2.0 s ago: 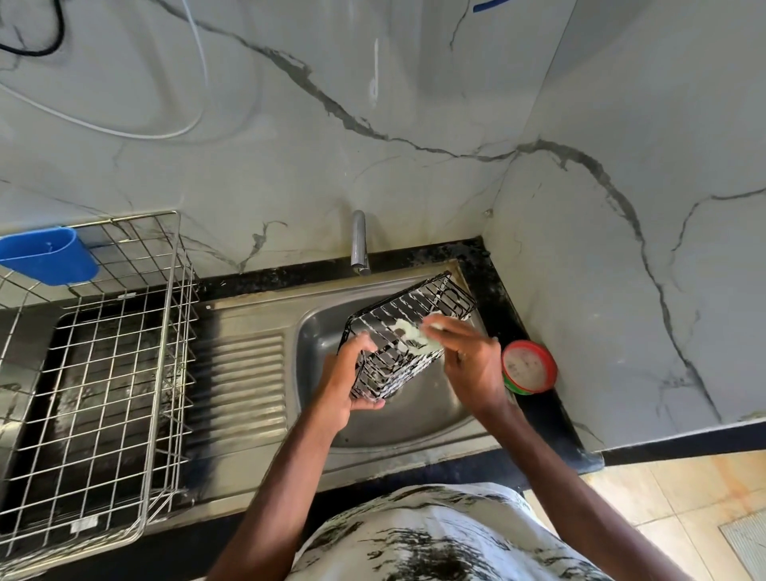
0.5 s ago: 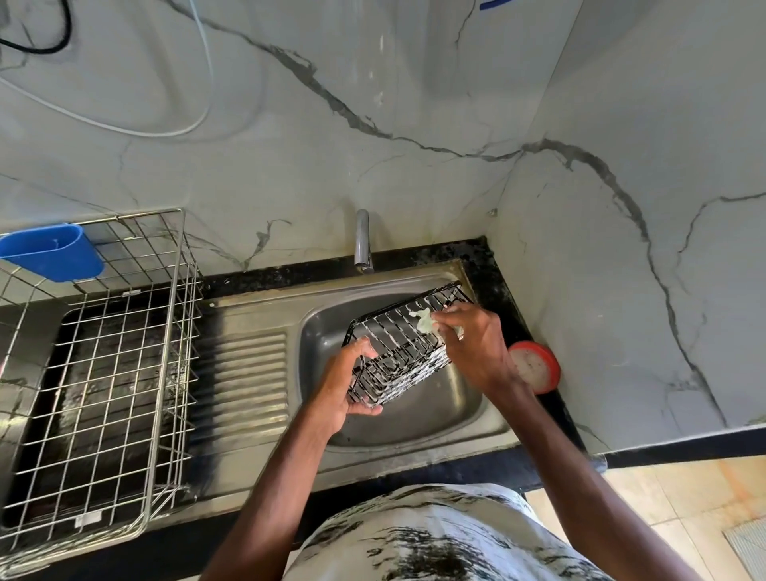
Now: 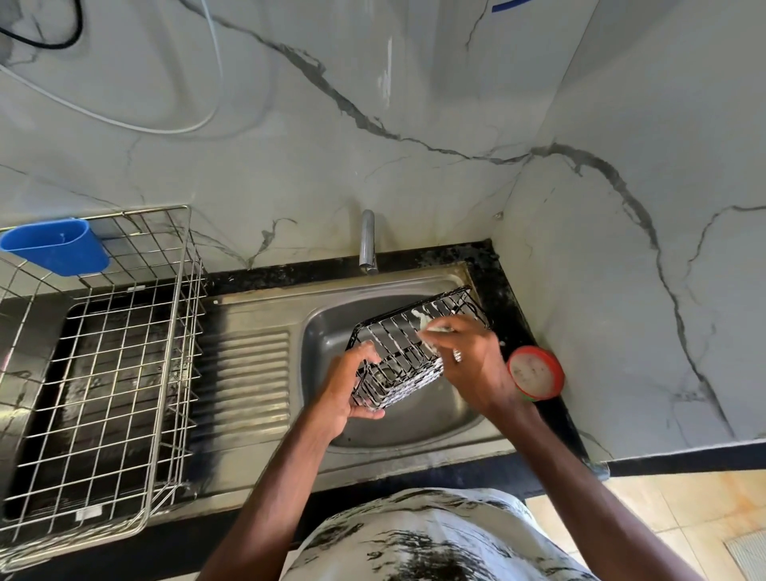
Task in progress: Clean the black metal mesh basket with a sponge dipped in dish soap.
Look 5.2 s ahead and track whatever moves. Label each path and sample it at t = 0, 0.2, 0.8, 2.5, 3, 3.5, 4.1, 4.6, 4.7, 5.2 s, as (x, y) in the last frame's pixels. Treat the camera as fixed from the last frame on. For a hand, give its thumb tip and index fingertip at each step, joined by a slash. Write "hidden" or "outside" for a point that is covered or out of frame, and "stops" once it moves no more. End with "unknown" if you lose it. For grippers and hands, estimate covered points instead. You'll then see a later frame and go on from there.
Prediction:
black wire mesh basket: (410, 349) (412, 350) (409, 349) (423, 365) (409, 359) (406, 350) (406, 348) (407, 353) (409, 354) (418, 358)
small pale green soapy sponge: (427, 326) (451, 316) (442, 328) (391, 338) (456, 307) (441, 323) (446, 324) (459, 319) stops
left hand: (381, 350)/(382, 362) (375, 348)/(382, 364) (347, 337)/(353, 338) (404, 370)/(359, 357) (401, 361)/(342, 350) (395, 354)/(331, 343) (393, 353)/(335, 348) (391, 356)/(328, 350) (393, 357)/(333, 350) (397, 362)/(342, 350)
right hand: (443, 340)/(423, 334) (482, 327)/(464, 314) (453, 332)/(452, 313) (401, 364)/(381, 347) (475, 323)/(456, 310) (473, 335)/(456, 320) (476, 331)/(461, 320) (490, 330)/(473, 313) (483, 333)/(462, 313) (396, 359)/(382, 349)

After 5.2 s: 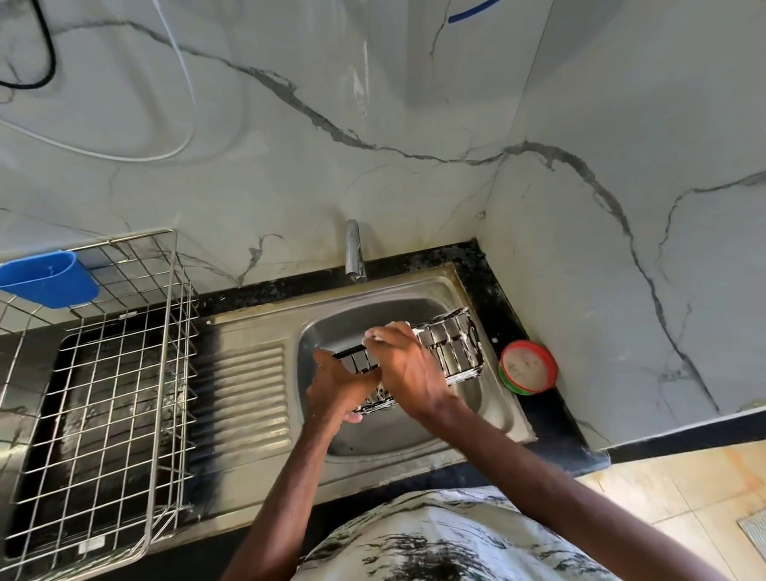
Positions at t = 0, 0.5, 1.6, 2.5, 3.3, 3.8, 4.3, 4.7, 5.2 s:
black wire mesh basket: (409, 361) (393, 358) (390, 341) (388, 349) (404, 367) (398, 354) (412, 358) (425, 363) (434, 371)
small pale green soapy sponge: (448, 320) (452, 323) (444, 300) (439, 303) (432, 339) (428, 328) (438, 332) (422, 302) (412, 309)
left hand: (389, 366)/(335, 359) (380, 363)/(323, 361) (369, 358)/(342, 367) (369, 364)/(329, 356) (370, 378)/(333, 330) (352, 353)/(323, 308) (377, 349)/(368, 347) (390, 352)/(384, 356) (407, 355)/(383, 354)
right hand: (388, 363)/(372, 355) (468, 322)/(453, 305) (461, 299)/(446, 277) (454, 288)/(437, 272) (434, 332)/(428, 332) (428, 316)/(421, 318) (439, 320)/(431, 323) (425, 292)/(433, 287) (403, 321)/(411, 306)

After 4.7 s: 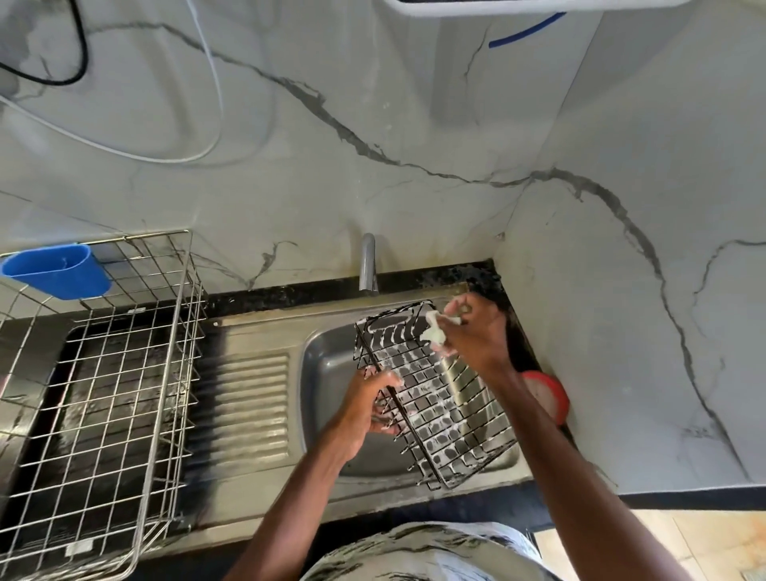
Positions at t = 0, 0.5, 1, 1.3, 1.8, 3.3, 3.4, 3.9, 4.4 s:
black wire mesh basket: (434, 393) (443, 402) (445, 404) (442, 401) (433, 396) (426, 397) (428, 403) (432, 398) (433, 395)
small pale green soapy sponge: (436, 328) (424, 333) (425, 327) (382, 341) (387, 327) (413, 337) (409, 335) (371, 344) (393, 342)
left hand: (400, 381)/(392, 380) (417, 384)/(391, 377) (422, 391)/(393, 373) (410, 383)/(387, 361) (411, 373)/(385, 363) (412, 381)/(372, 364) (413, 387)/(371, 362) (401, 388)/(375, 356) (404, 375)/(372, 346)
right hand: (440, 319)/(449, 314) (414, 345)/(423, 330) (420, 333)/(425, 335) (390, 350)/(396, 345) (390, 331)/(392, 331) (417, 349)/(424, 344) (415, 346)/(418, 336) (396, 350)/(378, 348) (391, 350)/(396, 343)

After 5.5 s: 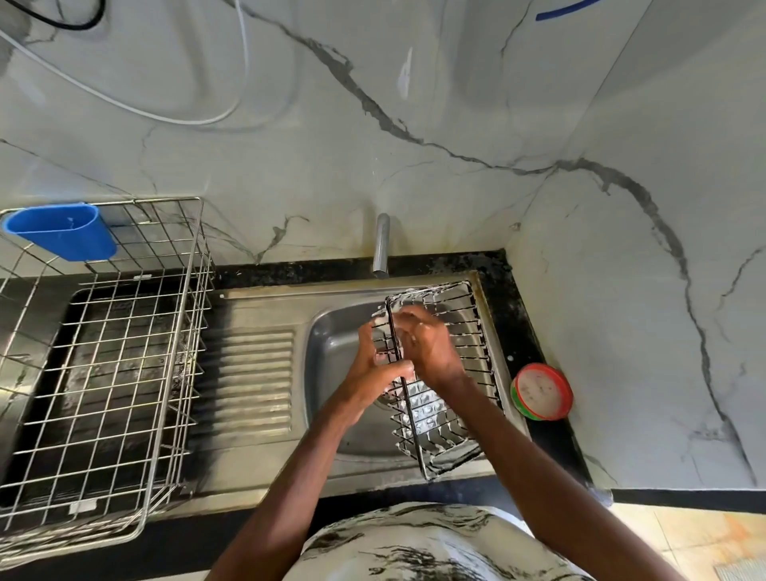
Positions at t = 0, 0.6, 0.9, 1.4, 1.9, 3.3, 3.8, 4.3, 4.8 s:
black wire mesh basket: (438, 377) (436, 358) (431, 355) (434, 351) (433, 339) (432, 337) (417, 366) (412, 352) (415, 354)
small pale green soapy sponge: (385, 322) (407, 321) (419, 319) (403, 338) (428, 341) (425, 382) (444, 301) (423, 361) (421, 328)
left hand: (414, 372)/(388, 327) (416, 357)/(384, 310) (408, 354)/(373, 307) (403, 349)/(373, 307) (401, 340)/(372, 307) (404, 341)/(375, 307) (430, 336)/(387, 296) (429, 318)/(379, 284) (430, 310)/(383, 282)
right hand: (409, 324)/(396, 321) (420, 325)/(410, 318) (432, 319)/(425, 314) (404, 349)/(399, 348) (439, 347)/(433, 338) (452, 379)/(445, 367) (451, 315)/(451, 298) (445, 375)/(430, 366) (437, 343)/(427, 330)

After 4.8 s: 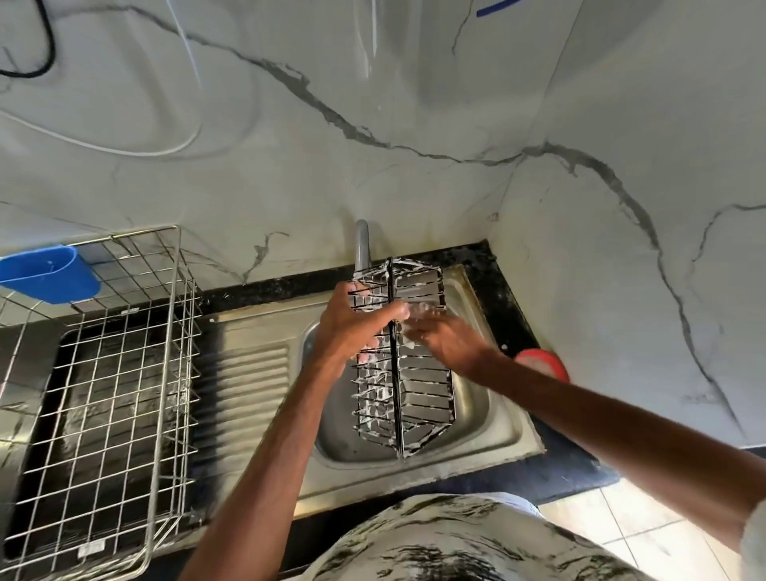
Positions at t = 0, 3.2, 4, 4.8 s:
black wire mesh basket: (403, 355) (411, 334) (414, 330) (407, 327)
small pale green soapy sponge: (409, 328) (436, 356) (411, 387) (410, 395)
left hand: (411, 309)/(365, 287) (399, 341)/(362, 304) (390, 351)/(358, 307) (387, 351)/(351, 298)
right hand: (426, 341)/(415, 329) (457, 370)/(443, 351) (429, 371)/(423, 385) (436, 401)/(418, 410)

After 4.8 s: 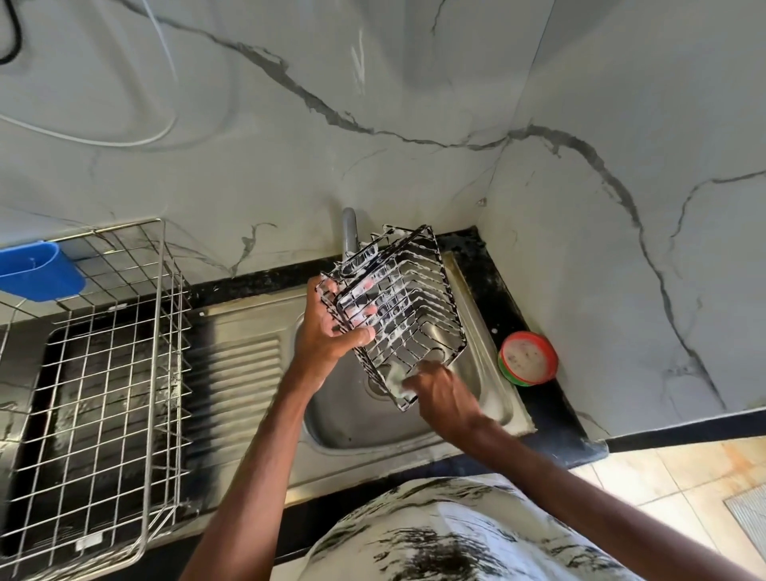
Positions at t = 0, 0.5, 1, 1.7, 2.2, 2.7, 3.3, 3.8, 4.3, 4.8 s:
black wire mesh basket: (394, 311) (389, 315) (399, 323) (412, 335) (396, 328) (390, 319) (386, 303) (380, 306) (377, 302) (386, 314)
small pale green soapy sponge: (400, 380) (392, 371) (392, 376) (351, 323) (348, 334) (374, 371) (390, 374) (398, 380) (393, 369) (417, 332)
left hand: (375, 335)/(337, 285) (351, 347)/(327, 300) (370, 347)/(355, 298) (377, 344)/(365, 322) (359, 338)/(356, 316) (356, 330)/(346, 302) (367, 308)/(336, 281) (362, 306)/(327, 276) (362, 302)/(318, 267) (390, 319)/(348, 286)
right hand: (425, 384)/(408, 394) (406, 375)/(393, 358) (391, 376)/(384, 371) (360, 335)/(339, 321) (344, 351)/(336, 320) (397, 387)/(378, 368) (420, 385)/(417, 397) (417, 390)/(401, 390) (411, 371)/(383, 367) (433, 312)/(421, 313)

